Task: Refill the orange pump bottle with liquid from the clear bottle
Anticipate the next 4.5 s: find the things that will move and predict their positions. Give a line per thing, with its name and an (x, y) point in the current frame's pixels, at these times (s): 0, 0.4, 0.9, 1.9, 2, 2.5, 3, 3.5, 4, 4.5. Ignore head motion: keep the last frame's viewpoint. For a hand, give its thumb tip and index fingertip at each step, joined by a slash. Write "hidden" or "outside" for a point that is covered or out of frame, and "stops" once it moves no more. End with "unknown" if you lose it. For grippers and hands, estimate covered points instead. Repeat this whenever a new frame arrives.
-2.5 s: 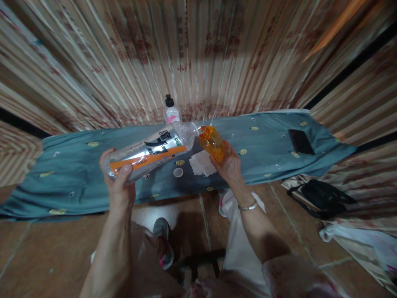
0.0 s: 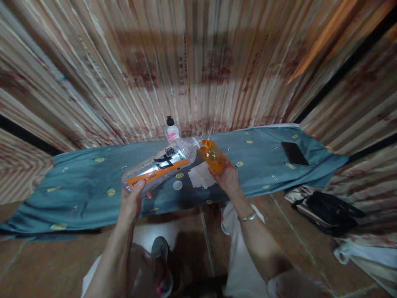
left hand: (145, 179)/(145, 172) (146, 183)/(134, 170) (153, 187)/(128, 169) (144, 182)/(126, 169) (143, 182)/(124, 169) (143, 181)/(125, 166) stops

